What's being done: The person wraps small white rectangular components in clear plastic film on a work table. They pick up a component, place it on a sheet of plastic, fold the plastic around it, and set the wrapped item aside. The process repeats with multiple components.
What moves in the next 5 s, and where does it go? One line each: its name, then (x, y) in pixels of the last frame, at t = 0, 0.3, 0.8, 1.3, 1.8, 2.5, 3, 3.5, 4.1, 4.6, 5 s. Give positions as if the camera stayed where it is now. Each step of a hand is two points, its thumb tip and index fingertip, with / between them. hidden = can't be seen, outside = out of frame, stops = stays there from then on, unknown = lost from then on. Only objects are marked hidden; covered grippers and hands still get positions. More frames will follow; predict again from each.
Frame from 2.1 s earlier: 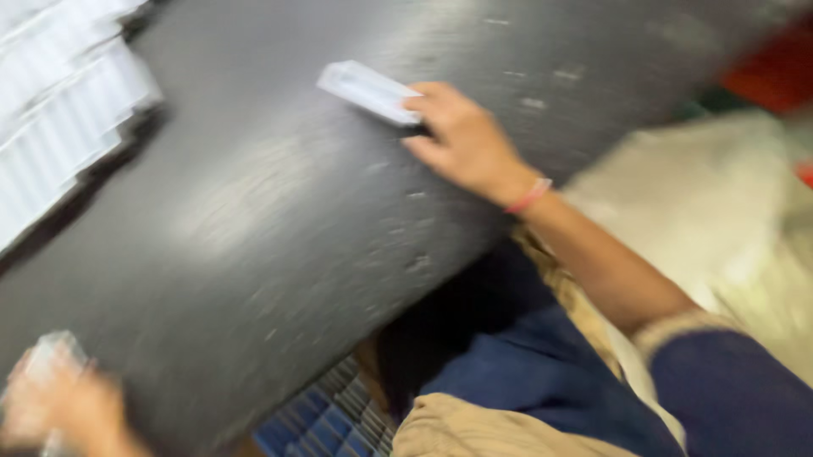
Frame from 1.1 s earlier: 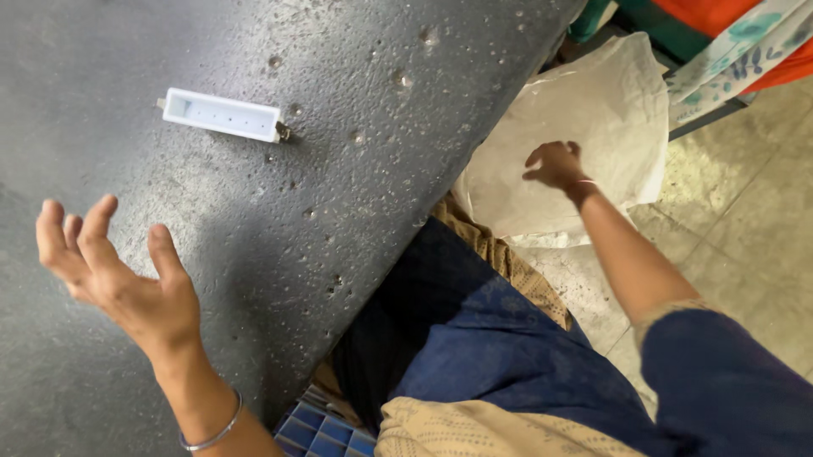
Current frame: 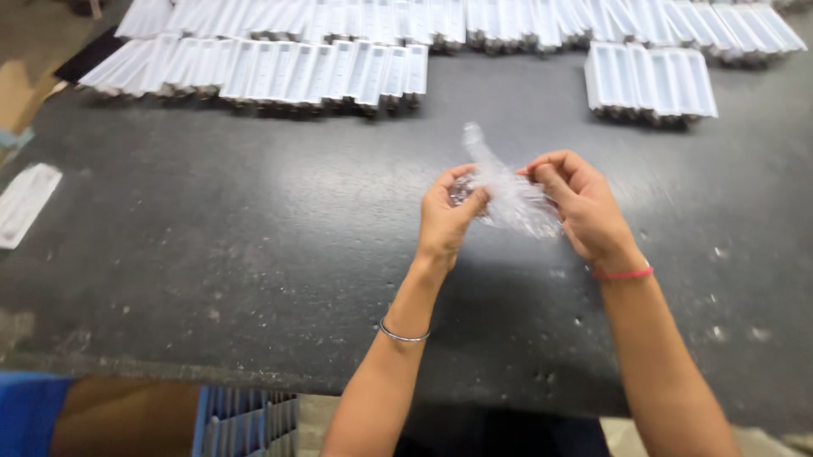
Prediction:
white rectangular component: (615, 227) (615, 227) (615, 227) (615, 227) (615, 227) (615, 227) (615, 227) (590, 219) (512, 207) (471, 183) (454, 191)
clear plastic bag: (506, 193) (475, 169) (495, 148) (510, 167) (539, 175) (474, 183) (433, 184) (419, 182) (432, 178) (448, 197) (451, 198)
left hand: (492, 190)/(480, 165) (459, 166)/(453, 168) (454, 157)/(444, 162) (459, 172)/(446, 158) (439, 160)/(437, 168) (430, 166)/(420, 178) (381, 177)/(369, 186) (473, 212)/(462, 163) (484, 190)/(487, 175) (523, 203)/(525, 188) (517, 202)/(522, 184)
right hand: (541, 175)/(533, 170) (517, 188)/(521, 180) (533, 180)/(528, 147) (527, 188)/(519, 157) (521, 217)/(536, 123) (480, 239)/(492, 161) (476, 239)/(482, 181) (578, 237)/(587, 203) (509, 210)/(489, 204) (497, 218)/(484, 208) (499, 235)/(487, 218)

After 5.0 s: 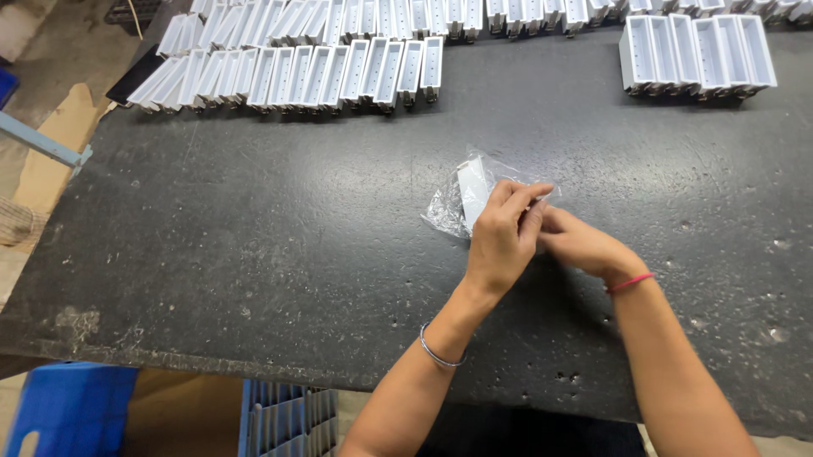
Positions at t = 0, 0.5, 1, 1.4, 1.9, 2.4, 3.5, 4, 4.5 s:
white rectangular component: (475, 193) (492, 181) (562, 258) (579, 284) (553, 230) (527, 243) (518, 223) (509, 237) (555, 230)
clear plastic bag: (473, 199) (467, 194) (479, 246) (488, 267) (478, 211) (491, 225) (496, 197) (499, 222) (509, 218)
left hand: (542, 203)/(547, 183) (529, 205)/(530, 178) (490, 216)/(466, 156) (504, 244)/(490, 219) (484, 184)/(480, 174) (435, 165)/(431, 144) (487, 184)/(481, 179) (498, 186)/(484, 177) (506, 205)/(494, 171)
right hand: (527, 235)/(513, 217) (491, 237)/(483, 209) (505, 254)/(489, 236) (515, 226)/(509, 216) (514, 205)/(502, 189) (530, 209)/(517, 203) (529, 200)/(518, 186) (515, 217)/(504, 199) (521, 213)/(508, 193)

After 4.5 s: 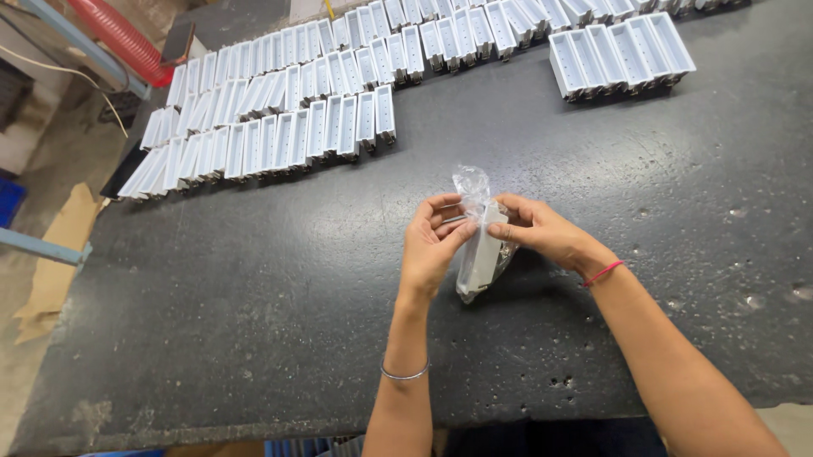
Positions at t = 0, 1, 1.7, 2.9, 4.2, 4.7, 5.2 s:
white rectangular component: (481, 251) (457, 234) (449, 244) (464, 234) (484, 232) (474, 230) (478, 221)
clear plastic bag: (481, 236) (461, 225) (449, 231) (467, 226) (487, 226) (475, 228) (479, 219)
left hand: (474, 225)/(458, 196) (444, 232)/(428, 207) (445, 224)/(428, 206) (449, 224)/(432, 205) (481, 228)/(489, 204) (461, 222)/(463, 207) (457, 216)/(460, 194)
right hand: (491, 230)/(477, 213) (478, 231)/(469, 198) (482, 201)/(468, 200) (479, 208)/(472, 210) (514, 197)/(497, 205) (477, 216)/(468, 214) (479, 214)/(470, 207)

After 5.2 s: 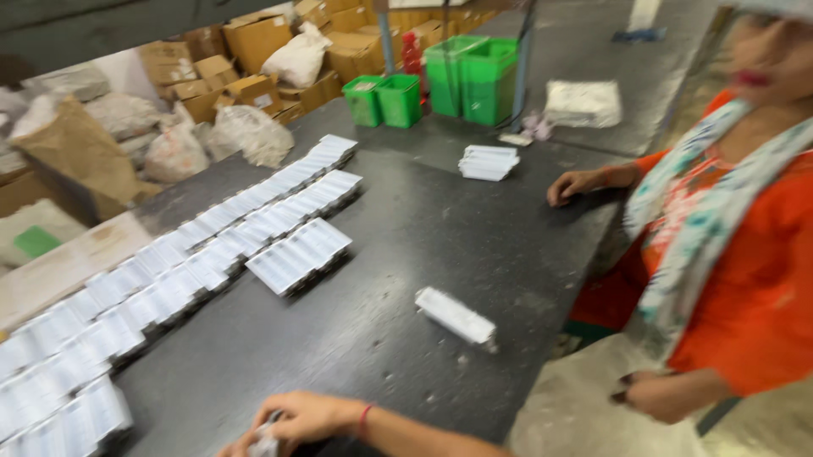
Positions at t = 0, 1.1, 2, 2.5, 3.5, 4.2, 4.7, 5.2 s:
white rectangular component: (266, 443) (263, 451) outside outside stops
clear plastic bag: (266, 441) (265, 446) outside outside stops
clear plastic bag: hidden hidden hidden hidden hidden (621, 428) (388, 400) (291, 416)
left hand: (256, 447)/(247, 424) (265, 448)/(246, 436) outside outside outside/(241, 455) outside/(229, 454) (282, 415)/(266, 393) (231, 420)/(240, 411)
right hand: (266, 433)/(257, 432) (274, 421)/(273, 419) (295, 411)/(283, 406) (289, 425)/(281, 421) (612, 438)/(615, 432) (626, 401)/(613, 396) (397, 390)/(379, 362) (296, 352)/(299, 345)

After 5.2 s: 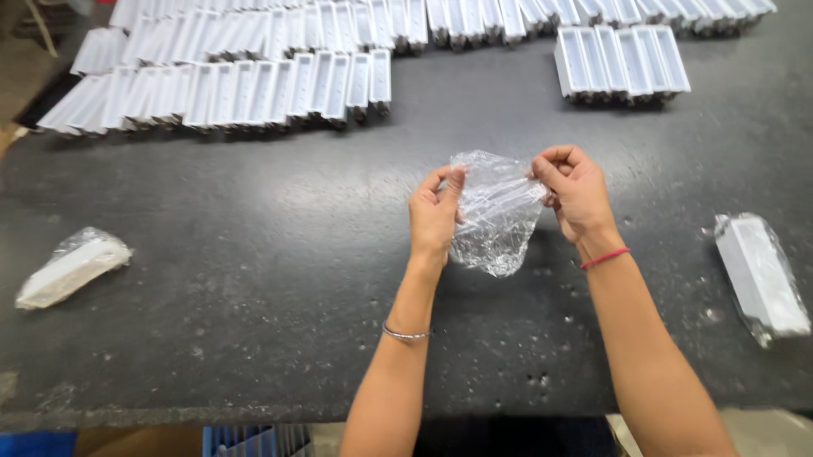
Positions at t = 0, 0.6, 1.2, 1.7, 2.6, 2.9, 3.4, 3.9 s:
clear plastic bag: (495, 211) (450, 177) (489, 158) (459, 145) (549, 191) (517, 201) (490, 226) (426, 209)
left hand: (461, 174)/(466, 172) (393, 172)/(392, 165) (485, 204)/(486, 191) (458, 192)/(468, 169) (539, 258)/(574, 221) (521, 226)/(527, 195) (418, 176)/(422, 188) (387, 178)/(373, 188)
right hand: (538, 163)/(542, 159) (494, 191)/(492, 190) (519, 173)/(527, 176) (488, 190)/(488, 172) (466, 204)/(489, 170) (460, 213)/(491, 150) (451, 255)/(458, 181) (452, 259)/(454, 185)

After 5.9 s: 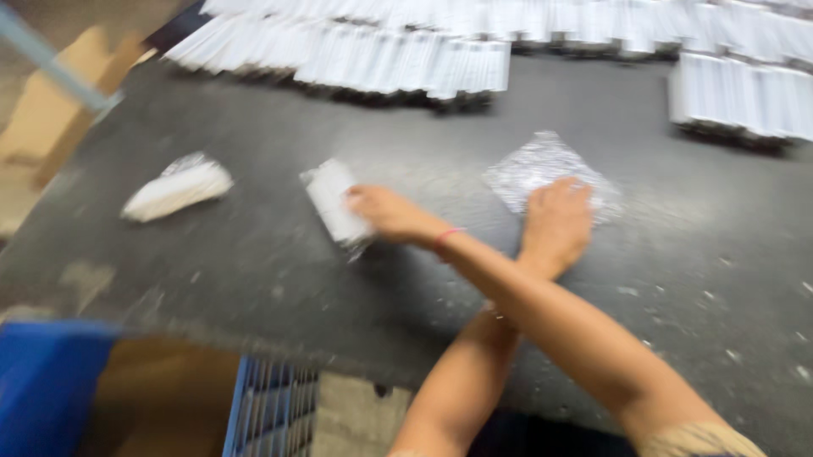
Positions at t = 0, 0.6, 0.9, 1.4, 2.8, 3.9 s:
white component in clear plastic wrap: (338, 206) (315, 222) stops
clear plastic bag: (549, 180) (549, 180) (549, 180) (549, 180) (553, 203) (561, 266)
white rectangular component: (686, 89) (686, 89) (686, 89) (652, 166) (533, 188) (552, 273)
left hand: (587, 208)/(586, 186) (574, 192)/(570, 172) (572, 191)/(568, 172) (569, 189)/(567, 166) (622, 214)/(625, 201) (566, 243)/(542, 195)
right hand: (349, 203)/(349, 193) (640, 104)/(682, 85) (649, 127)/(692, 104) (649, 177)/(657, 191) (560, 229)/(553, 227) (601, 272)/(579, 258)

